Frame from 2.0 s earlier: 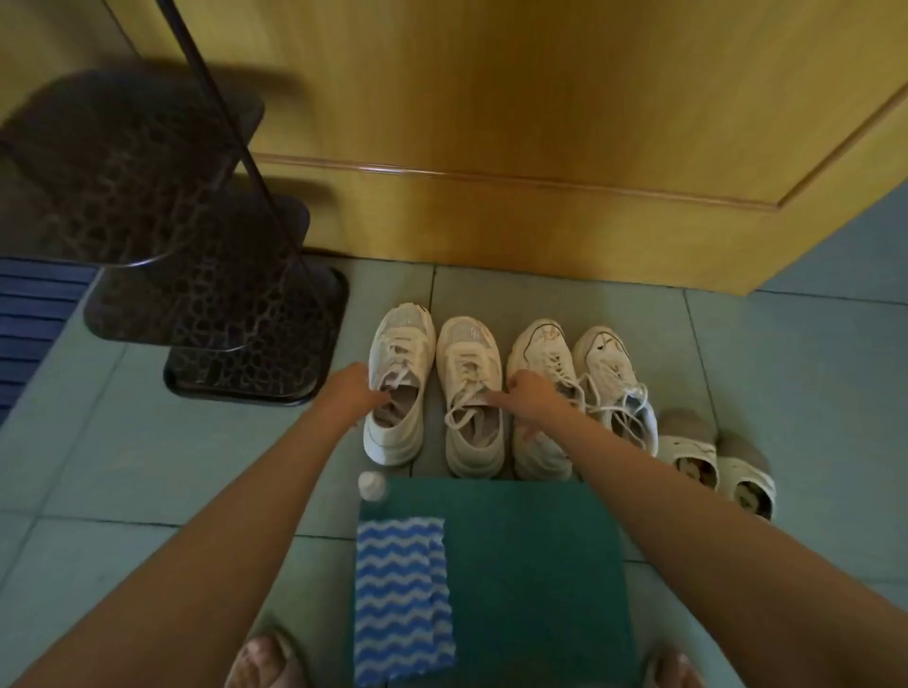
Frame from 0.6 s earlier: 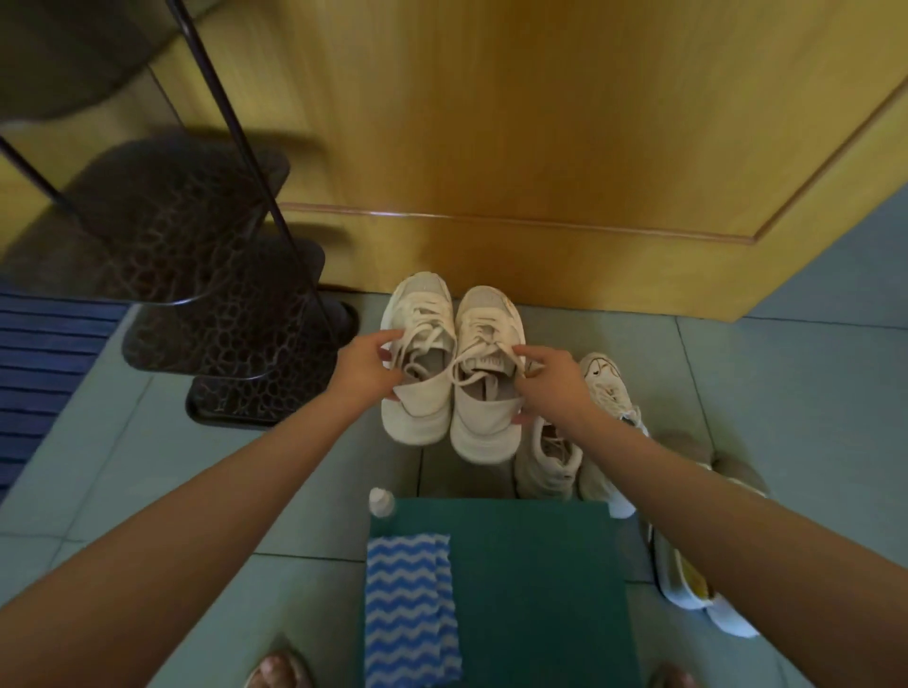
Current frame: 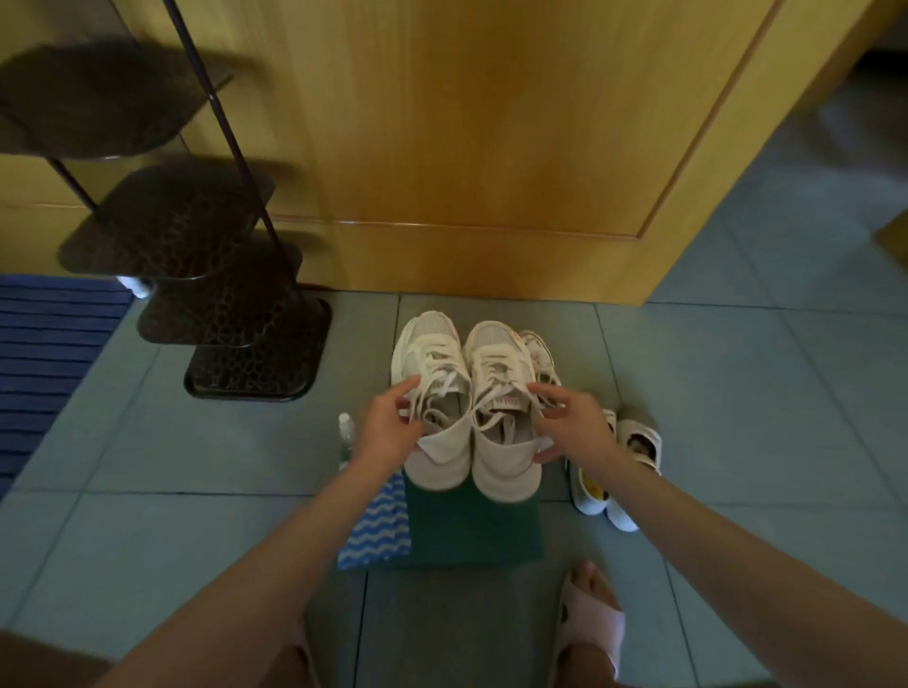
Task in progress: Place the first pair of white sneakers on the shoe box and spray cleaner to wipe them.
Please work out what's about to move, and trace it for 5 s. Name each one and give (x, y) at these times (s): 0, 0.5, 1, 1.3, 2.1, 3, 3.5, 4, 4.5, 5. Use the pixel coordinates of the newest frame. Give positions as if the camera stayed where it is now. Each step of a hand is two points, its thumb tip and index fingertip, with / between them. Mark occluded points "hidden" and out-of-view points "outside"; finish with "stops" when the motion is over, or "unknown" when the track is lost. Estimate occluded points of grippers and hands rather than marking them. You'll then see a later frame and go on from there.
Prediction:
white mesh sneaker (left foot): (434, 399) (442, 487) (437, 500) (437, 502) (443, 508) stops
white mesh sneaker (right foot): (502, 409) (512, 496) (511, 499) (512, 500) (521, 494) stops
blue and white zigzag cloth: (377, 525) (377, 525) (377, 525) (377, 525) (377, 525) (340, 405) (383, 351) (395, 357) (379, 389) (378, 398)
small clear spray bottle: (348, 433) (348, 433) (348, 433) (348, 433) (348, 433) (405, 342) (454, 324) (444, 345) (445, 361) hidden
left hand: (422, 419)/(417, 376) (425, 517)/(421, 470) (423, 538)/(420, 490) (427, 525)/(421, 488) (352, 496)/(331, 487) (334, 368)/(327, 365) (401, 319)/(415, 317) (415, 331)/(425, 323) (393, 366)/(404, 359) (392, 374)/(401, 366)
right hand: (538, 423)/(527, 386) (556, 516)/(540, 479) (555, 527)/(538, 488) (532, 501)/(535, 481) (353, 429)/(362, 393) (407, 308)/(400, 321) (446, 300)/(432, 316) (436, 328)/(424, 342) (428, 340)/(440, 377) (414, 378)/(441, 394)

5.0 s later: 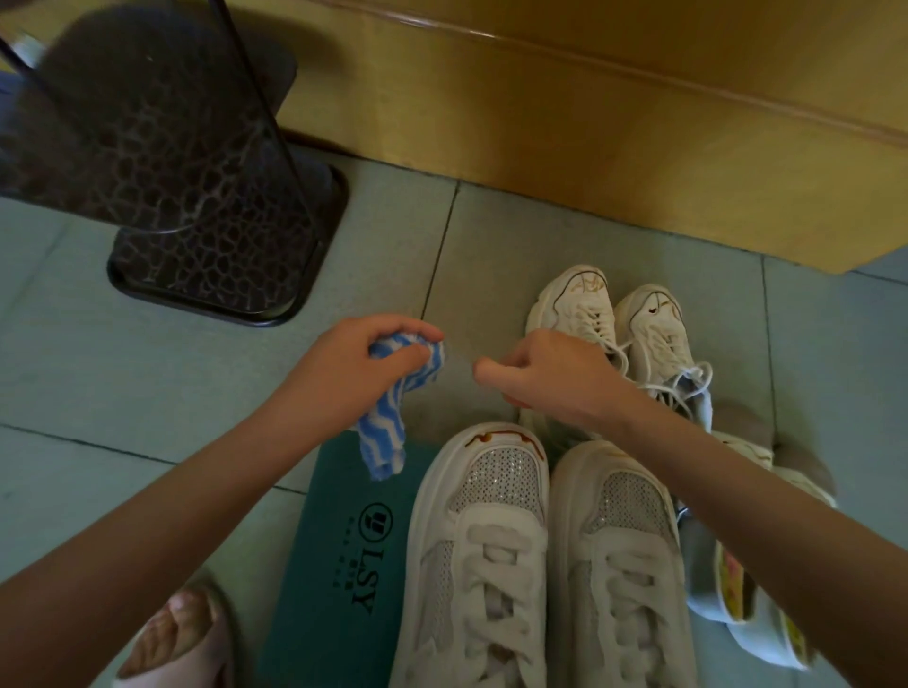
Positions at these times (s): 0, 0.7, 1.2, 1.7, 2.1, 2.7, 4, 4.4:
blue and white zigzag cloth: (392, 397) (387, 398) (384, 402) (412, 399) (425, 388) (483, 361) (515, 359) (453, 355)
small clear spray bottle: hidden hidden (502, 373) (567, 373) hidden hidden (720, 447) (619, 452)
left hand: (427, 345)/(448, 334) (420, 343)/(442, 330) (418, 349)/(437, 336) (434, 346)/(456, 334) (441, 339)/(466, 325) (486, 310)/(515, 291) (506, 313)/(529, 288) (452, 302)/(481, 286)
right hand: (468, 359)/(512, 397) (459, 357)/(516, 399) (455, 366)/(520, 390) (520, 355)/(582, 398) (541, 355)/(592, 407) (626, 383)/(681, 434) (690, 394)/(709, 474) (522, 375)/(588, 410)

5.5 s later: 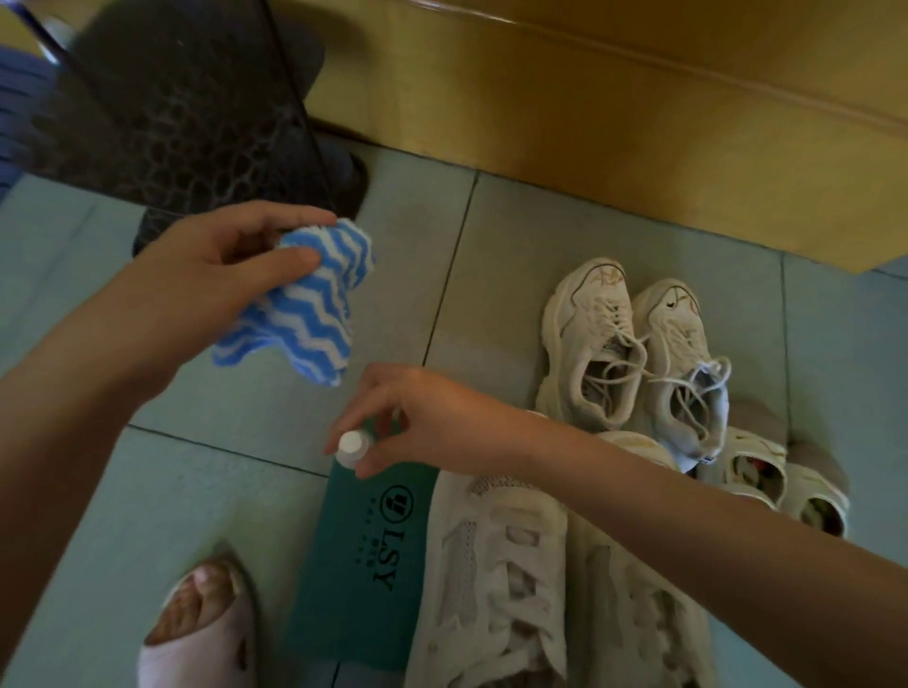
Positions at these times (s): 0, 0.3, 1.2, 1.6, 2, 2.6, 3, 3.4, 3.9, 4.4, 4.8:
blue and white zigzag cloth: (305, 302) (331, 300) (516, 336) (452, 426) (453, 448) (510, 417) (539, 415) (524, 415) (554, 455) (523, 360) (537, 429)
left hand: (322, 255)/(347, 219) (342, 258)/(367, 217) (462, 317)/(457, 255) (502, 521)/(449, 470) (511, 509)/(448, 457) (509, 504)/(459, 462) (508, 509)/(462, 462) (510, 510)/(463, 429) (491, 483)/(461, 426) (491, 485)/(462, 428) (486, 482)/(467, 433)
right hand: (355, 472)/(329, 439) (342, 474)/(317, 445) (505, 309)/(499, 287) (450, 430)/(431, 421) (458, 450)/(444, 448) (530, 422)/(502, 411) (559, 432)/(537, 407) (537, 425)/(516, 399) (559, 466)/(546, 467) (551, 367)/(521, 354) (565, 431)/(544, 435)

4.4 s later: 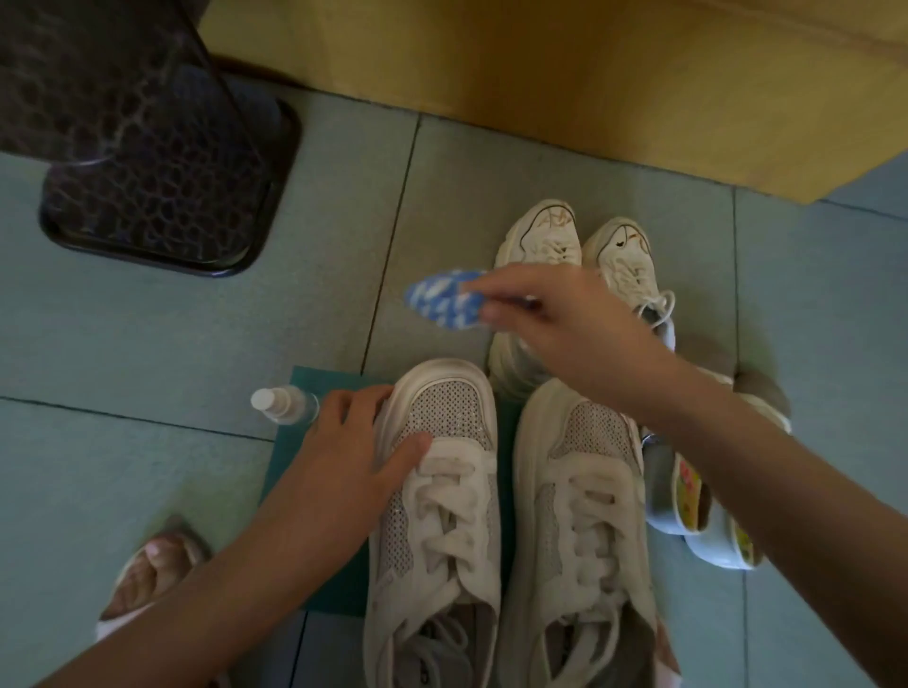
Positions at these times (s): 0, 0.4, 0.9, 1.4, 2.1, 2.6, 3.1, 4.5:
white mesh sneaker (left foot): (437, 521) (434, 528) (430, 527) (438, 526) (434, 524) (436, 525) (436, 550) (362, 659)
blue and white zigzag cloth: (451, 299) (475, 372) (407, 380) (417, 383) (450, 365) (421, 373) (468, 365) (467, 545)
left hand: (428, 429)/(401, 377) (425, 428)/(408, 383) (421, 426)/(405, 389) (421, 427)/(394, 405) (419, 428)/(391, 401) (418, 425)/(375, 371) (410, 415)/(396, 399) (409, 519)/(368, 451)
right hand: (478, 304)/(449, 293) (502, 371)/(483, 377) (435, 379)/(407, 374) (429, 371)/(404, 375) (459, 355)/(429, 354) (441, 367)/(412, 365) (488, 373)/(465, 350) (456, 577)/(463, 516)

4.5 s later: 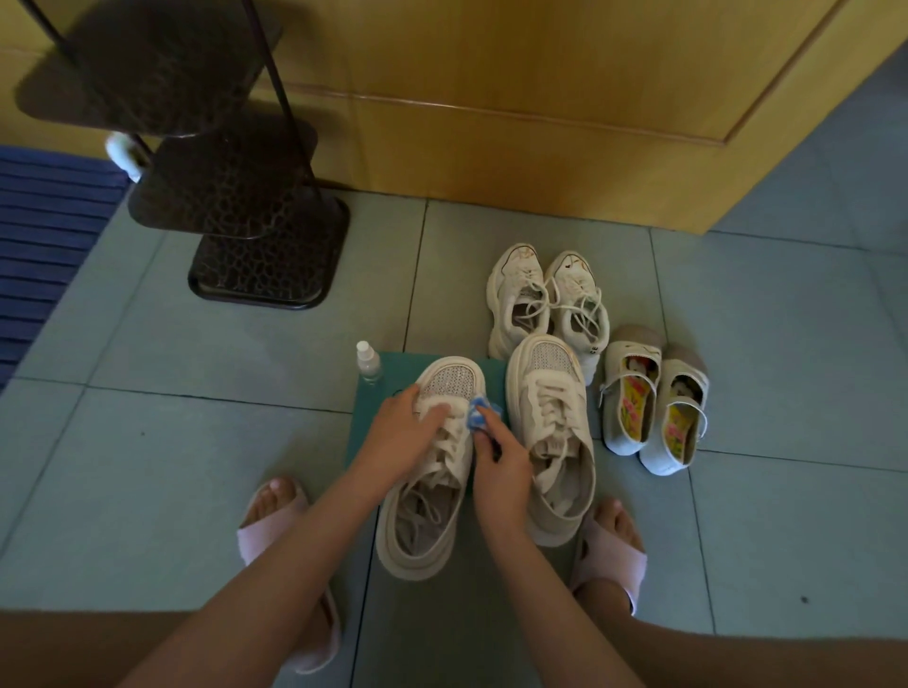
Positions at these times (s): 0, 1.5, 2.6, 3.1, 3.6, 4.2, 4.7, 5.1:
white mesh sneaker (left foot): (430, 465) (421, 461) (418, 457) (430, 462) (422, 486) (424, 463) (432, 465) (435, 465)
blue and white zigzag cloth: (481, 414) (442, 505) (445, 485) (431, 579) (449, 418) (356, 428) (397, 396) (426, 376)
left hand: (448, 402)/(419, 381) (412, 459)/(390, 411) (410, 454)/(387, 414) (429, 452)/(400, 410) (395, 378)/(405, 372) (326, 415)/(352, 412) (396, 393)/(395, 368) (417, 387)/(433, 355)
right hand: (476, 432)/(477, 400) (435, 530)/(428, 503) (431, 511)/(436, 473) (418, 603)/(408, 564) (471, 403)/(461, 381) (375, 439)/(460, 388) (434, 458)/(462, 395) (450, 458)/(466, 397)

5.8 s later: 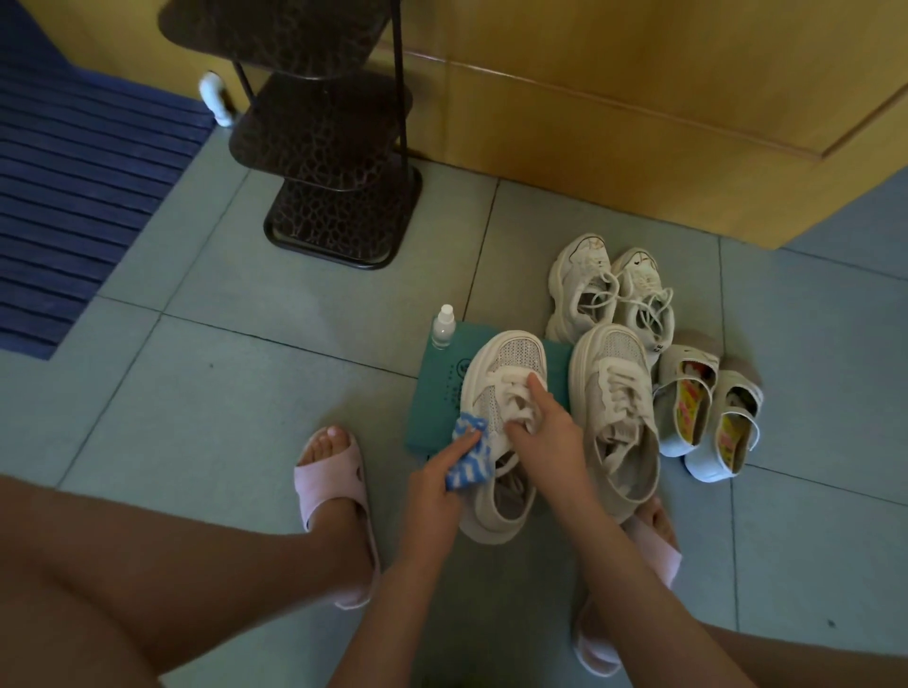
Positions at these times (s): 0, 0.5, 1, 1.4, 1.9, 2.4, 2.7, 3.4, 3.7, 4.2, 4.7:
blue and white zigzag cloth: (470, 452) (461, 504) (488, 549) (488, 555) (511, 546) (538, 517) (594, 441) (656, 284) (657, 267) (635, 275) (603, 322)
left hand: (454, 484)/(479, 432) (444, 518)/(458, 502) (496, 546)/(470, 513) (454, 527)/(483, 525) (457, 521)/(459, 504) (468, 495)/(484, 485) (490, 444)/(497, 438) (632, 341)/(592, 326) (647, 273)/(630, 250) (618, 260)/(619, 263) (629, 370)/(603, 341)
right hand: (514, 418)/(532, 368) (481, 490)/(534, 422) (526, 460)/(517, 442) (490, 570)/(515, 507) (514, 550)/(513, 537) (545, 514)/(545, 494) (599, 444)/(602, 419) (663, 270)/(649, 251) (659, 259)/(648, 246) (641, 274)/(629, 274) (611, 323)/(588, 311)

